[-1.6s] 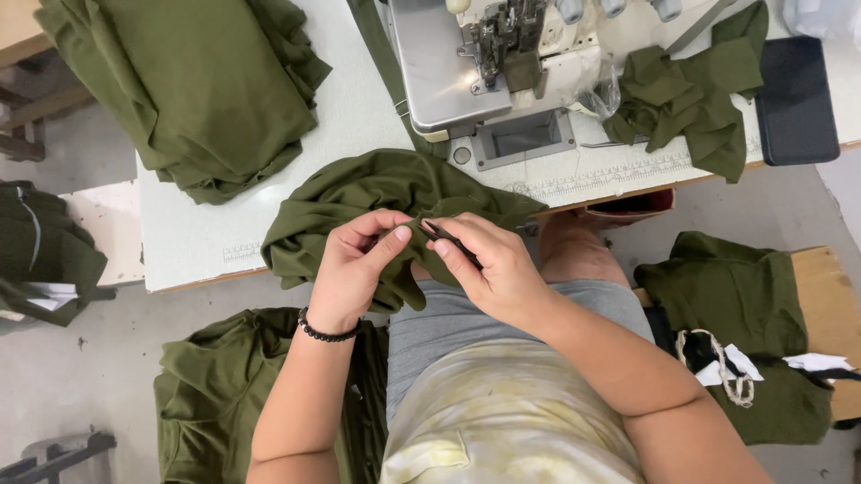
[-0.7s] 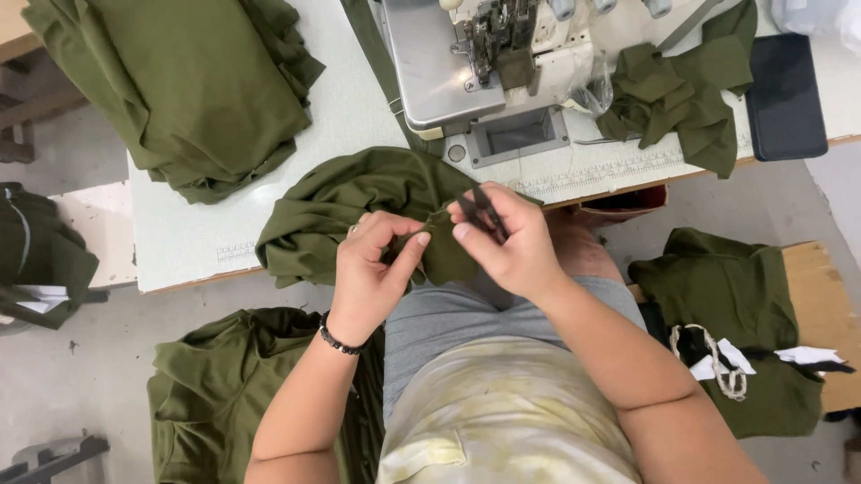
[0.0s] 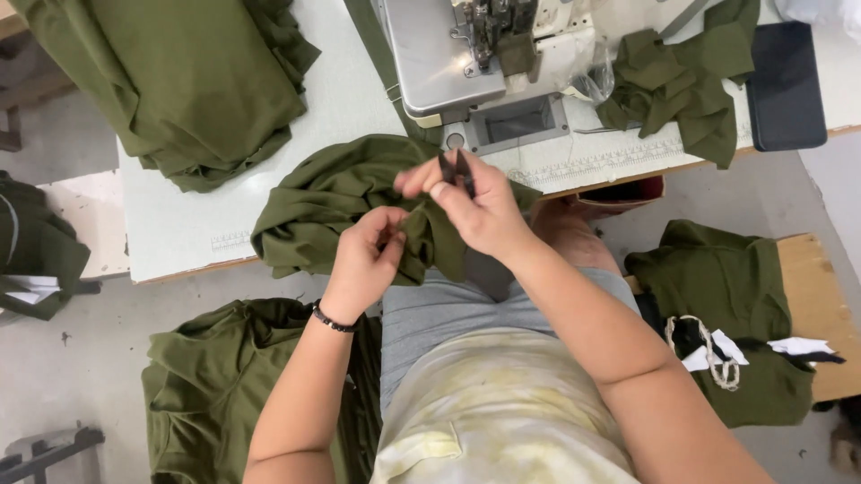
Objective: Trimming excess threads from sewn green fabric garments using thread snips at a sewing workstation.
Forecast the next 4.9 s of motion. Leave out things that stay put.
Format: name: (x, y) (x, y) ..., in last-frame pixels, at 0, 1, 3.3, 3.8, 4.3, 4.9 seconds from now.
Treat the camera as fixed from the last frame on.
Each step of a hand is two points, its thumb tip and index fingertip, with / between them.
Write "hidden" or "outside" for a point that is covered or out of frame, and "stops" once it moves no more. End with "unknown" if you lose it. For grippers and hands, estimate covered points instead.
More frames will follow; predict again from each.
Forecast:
olive green garment: (363, 191) (359, 189) (306, 158) (344, 140) (335, 161) (322, 178)
black thread snips: (457, 176) (441, 183) hidden (405, 108) (428, 108) (413, 202)
left hand: (396, 235)/(409, 224) (399, 225)/(395, 205) (346, 153)/(340, 143) (345, 126)/(343, 118) (374, 148)/(377, 140) (381, 189)/(386, 181)
right hand: (430, 181)/(424, 191) (410, 220)/(417, 199) (389, 178)/(398, 185) (376, 118)/(382, 96) (401, 114)/(402, 97) (402, 201)/(389, 184)

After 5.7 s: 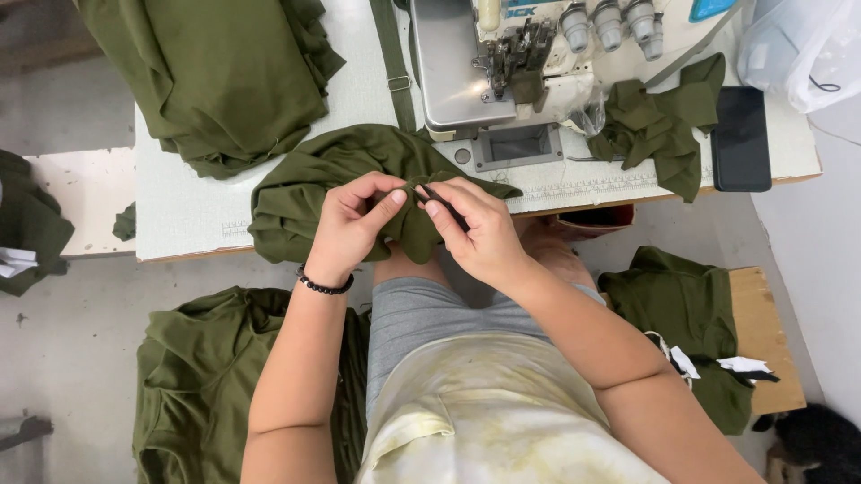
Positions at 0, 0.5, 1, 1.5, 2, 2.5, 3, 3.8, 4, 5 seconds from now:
olive green garment: (361, 172) (367, 174) (366, 175) (359, 175) (356, 179) (359, 181) (358, 184) (366, 192) (369, 194) (381, 192)
black thread snips: (443, 204) (444, 205) (438, 207) (432, 209) (457, 195) (467, 178) (435, 184) (469, 157) (479, 155) (446, 159)
left hand: (406, 192)/(412, 187) (405, 189)/(411, 189) (405, 190)/(412, 189) (409, 188)/(415, 188) (421, 206)/(415, 204) (420, 207)/(416, 206) (402, 203)/(394, 175) (355, 203)/(350, 189) (341, 187)/(347, 176) (428, 184)/(435, 136)
right hand: (431, 199)/(418, 191) (428, 198)/(418, 192) (439, 197)/(423, 194) (426, 192)/(423, 211) (436, 205)/(436, 199) (451, 206)/(448, 204) (411, 206)/(415, 197) (429, 186)/(455, 179) (439, 176)/(464, 176) (447, 156)/(433, 163)

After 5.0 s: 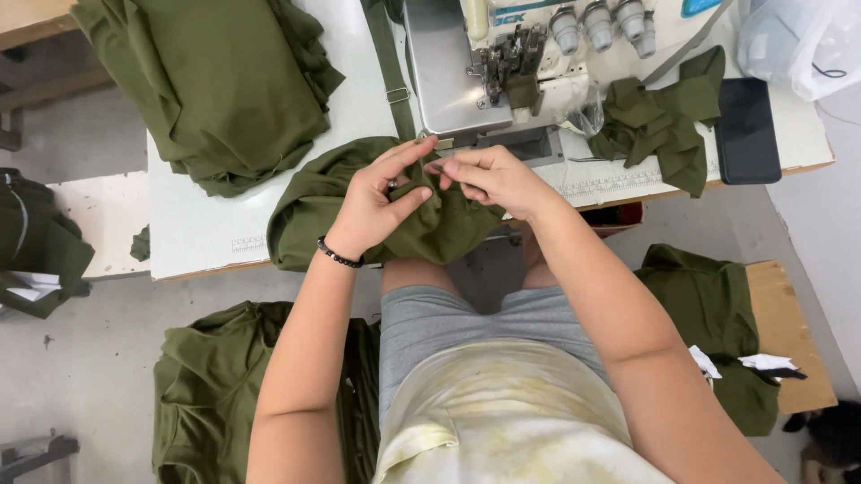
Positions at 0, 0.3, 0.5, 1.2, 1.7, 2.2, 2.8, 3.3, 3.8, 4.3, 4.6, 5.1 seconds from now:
olive green garment: (383, 202) (387, 199) (403, 205) (411, 197) (402, 191) (400, 182) (392, 187) (396, 186) stops
black thread snips: (447, 167) (455, 170) (508, 166) (456, 172) (462, 180) (447, 215) (447, 222) (454, 211) (482, 173) (470, 190) (485, 158) (497, 124)
left hand: (429, 192)/(433, 145) (449, 196)/(463, 146) (491, 166)/(528, 112) (387, 190)/(410, 151) (420, 210)/(409, 201) (418, 211)/(422, 206) (413, 212)/(417, 208) (418, 211)/(420, 211) (429, 198)/(428, 198) (444, 210)/(450, 200) (425, 216)/(423, 219) (423, 216)/(410, 222)
right hand: (446, 163)/(433, 171) (448, 177)/(443, 173) (515, 148)/(482, 154) (427, 198)/(432, 178) (436, 194)/(437, 170) (445, 215)/(431, 204) (430, 221)/(424, 201) (441, 209)/(437, 214) (468, 189)/(467, 188) (456, 210)/(455, 215) (461, 176)/(458, 178) (471, 154)/(470, 152)

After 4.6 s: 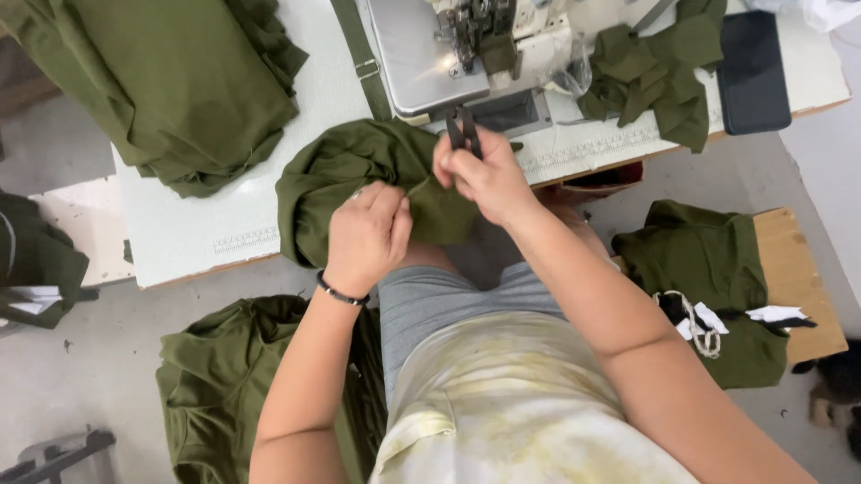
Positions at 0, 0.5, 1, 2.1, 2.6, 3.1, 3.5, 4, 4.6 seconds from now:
black thread snips: (463, 134) (472, 95) (502, 73) (563, 49) (573, 53) (588, 51) (591, 50) (617, 48) (619, 36)
left hand: (404, 203)/(403, 205) (402, 204)/(390, 211) (391, 213)/(376, 214) (352, 218)/(334, 224) (334, 216)/(318, 231) (323, 234)/(313, 206) (306, 219)/(305, 195) (307, 183)/(308, 189) (377, 154)/(378, 134)
right hand: (439, 156)/(436, 159) (448, 131)/(447, 128) (478, 106)/(475, 106) (540, 86)/(542, 84) (550, 90)/(549, 81) (571, 76)/(578, 76) (576, 78)/(584, 79) (592, 66)/(599, 70) (591, 69)/(610, 84)

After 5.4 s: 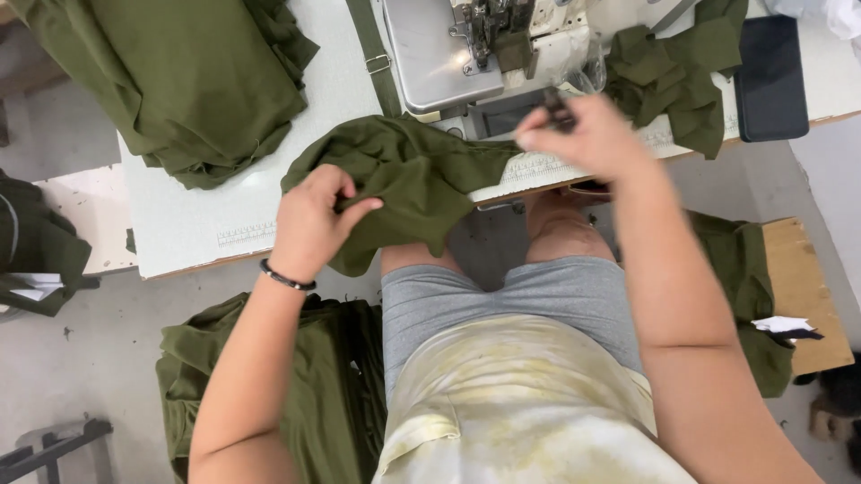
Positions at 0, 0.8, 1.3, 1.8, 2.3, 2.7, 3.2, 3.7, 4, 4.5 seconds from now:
black thread snips: (557, 112) (435, 171) (431, 216) (433, 218) (439, 217) (437, 218) (458, 199) (495, 143) (456, 197) (461, 172)
left hand: (377, 203)/(346, 196) (380, 198)/(385, 199) (382, 203)/(386, 199) (385, 206)/(391, 203) (388, 206)/(395, 205) (402, 200)/(409, 206) (413, 199)/(418, 208) (411, 201)/(418, 207) (413, 205)/(419, 207) (411, 220)/(413, 221)
right hand: (522, 142)/(521, 136) (436, 175)/(415, 170) (414, 218)/(406, 202) (417, 220)/(407, 205) (419, 215)/(409, 212) (422, 200)/(422, 220) (445, 168)/(441, 188) (481, 153)/(474, 154) (439, 193)/(432, 187) (432, 188)/(427, 188)

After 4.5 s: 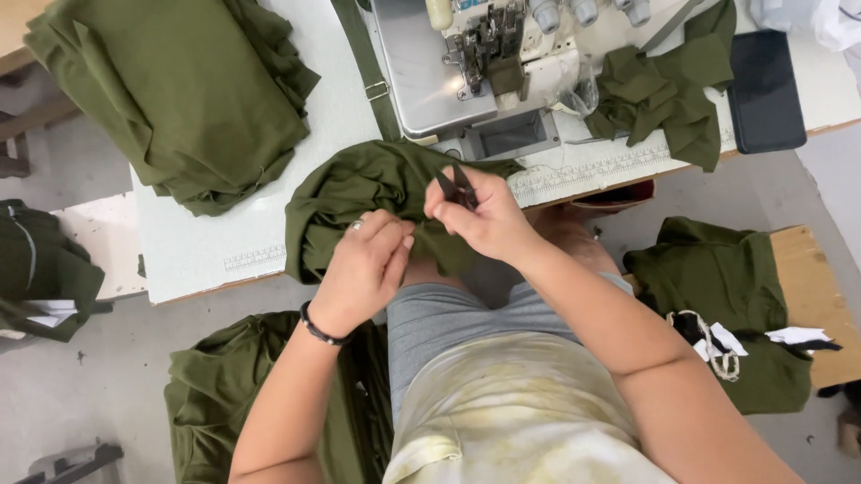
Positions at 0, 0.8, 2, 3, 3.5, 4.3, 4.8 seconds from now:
olive green garment: (379, 199) (391, 202) (389, 204) (387, 201) (392, 204) (367, 215) (393, 206)
black thread snips: (459, 190) (452, 200) (504, 133) (432, 190) (453, 193) (479, 197) (467, 194)
left hand: (411, 237)/(413, 239) (386, 214)/(381, 203) (366, 244)/(353, 246) (375, 199)/(368, 186) (352, 220)/(341, 198) (257, 207)/(249, 196) (398, 211)/(398, 167)
right hand: (431, 206)/(426, 206) (409, 215)/(441, 217) (488, 123)/(514, 145) (391, 227)/(429, 207) (716, 35)/(732, 52) (460, 226)/(461, 209) (448, 204)/(436, 201)

